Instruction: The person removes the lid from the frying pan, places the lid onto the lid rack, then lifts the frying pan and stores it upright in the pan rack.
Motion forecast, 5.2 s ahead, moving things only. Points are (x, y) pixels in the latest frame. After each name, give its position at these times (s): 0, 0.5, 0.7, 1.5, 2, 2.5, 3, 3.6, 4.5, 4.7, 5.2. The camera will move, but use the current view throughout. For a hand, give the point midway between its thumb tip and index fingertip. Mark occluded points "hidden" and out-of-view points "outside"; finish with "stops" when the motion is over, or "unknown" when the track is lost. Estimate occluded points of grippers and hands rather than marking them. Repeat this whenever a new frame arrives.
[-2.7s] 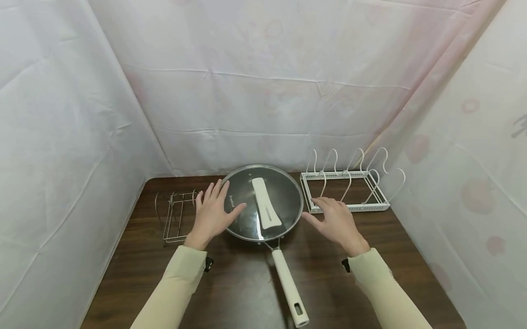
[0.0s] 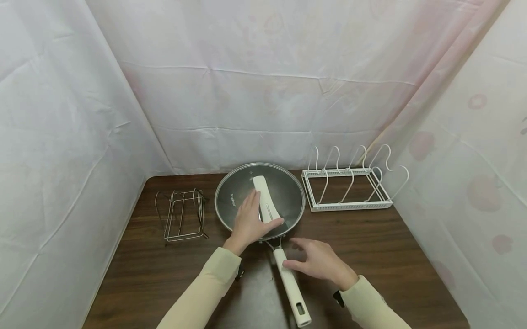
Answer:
left hand: (270, 206) (271, 206) (272, 207) (271, 207) (266, 208) (261, 208) (262, 194) (262, 196) (258, 197) stops
right hand: (286, 253) (280, 262) (278, 266) (279, 264) (282, 263) stops

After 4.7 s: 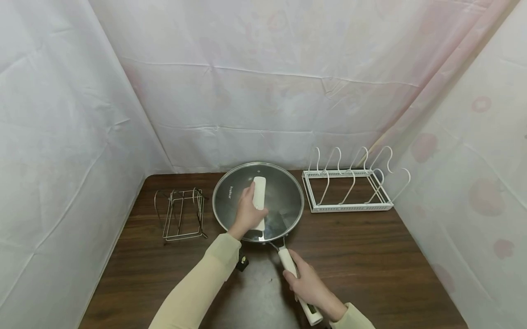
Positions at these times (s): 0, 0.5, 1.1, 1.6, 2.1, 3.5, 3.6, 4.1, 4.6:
glass lid with white handle: (259, 201) (258, 200) (262, 193) (262, 182) (255, 171) (214, 158) (212, 158) (197, 166) (189, 173)
left hand: (258, 197) (257, 195) (252, 186) (244, 177) (231, 169) (184, 162) (181, 163) (167, 170) (160, 179)
right hand: (284, 262) (284, 262) (284, 262) (284, 261) (287, 247) (262, 197) (258, 196) (234, 197) (213, 197)

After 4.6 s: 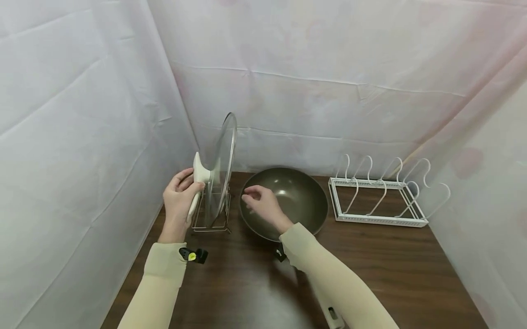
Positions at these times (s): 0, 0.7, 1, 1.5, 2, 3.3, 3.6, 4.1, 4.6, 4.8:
glass lid with white handle: (221, 171) (220, 176) (222, 177) (222, 180) (220, 182) (210, 183) (210, 183) (205, 182) stops
left hand: (195, 174) (197, 182) (198, 184) (199, 187) (199, 189) (189, 188) (188, 188) (187, 192) stops
right hand: (241, 195) (225, 194) stops

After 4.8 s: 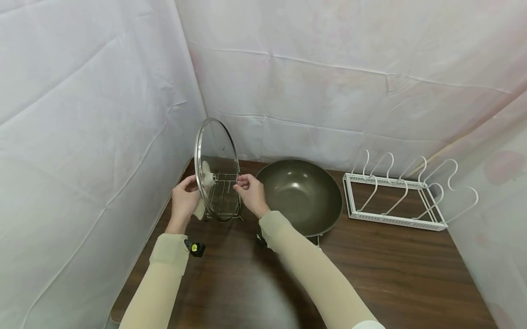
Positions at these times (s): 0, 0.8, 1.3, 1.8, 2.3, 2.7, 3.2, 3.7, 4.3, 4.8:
left hand: (202, 180) (199, 177) (187, 159) (188, 149) (190, 143) (200, 143) (224, 149) (251, 168) (266, 189) (272, 207)
right hand: (233, 184) (234, 185) (235, 189) (246, 183) (258, 178) (266, 177) (280, 179) (288, 189) (297, 203) (310, 216)

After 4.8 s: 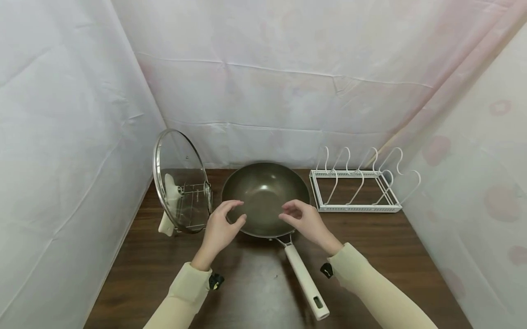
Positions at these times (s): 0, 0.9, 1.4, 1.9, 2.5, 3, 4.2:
left hand: (243, 211) (251, 224) (258, 233) (275, 244) (284, 242) (283, 236) (286, 243)
right hand: (280, 215) (300, 248) (301, 258) (300, 266) (295, 270) (294, 262) (292, 272)

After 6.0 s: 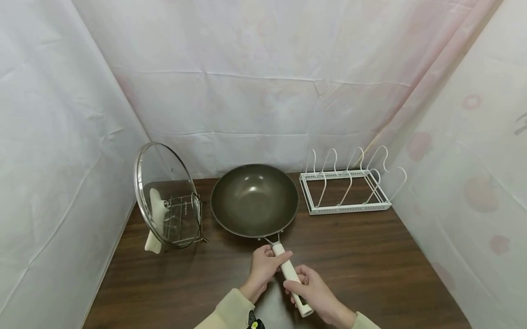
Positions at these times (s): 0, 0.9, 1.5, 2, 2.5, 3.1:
frying pan with white handle: (254, 201) (264, 181) (265, 174) (272, 165) (281, 153) (304, 142)
left hand: (286, 255) (298, 244) (305, 241) (310, 235) (319, 228) (338, 223)
right hand: (285, 284) (296, 278) (303, 277) (305, 271) (314, 262) (329, 258)

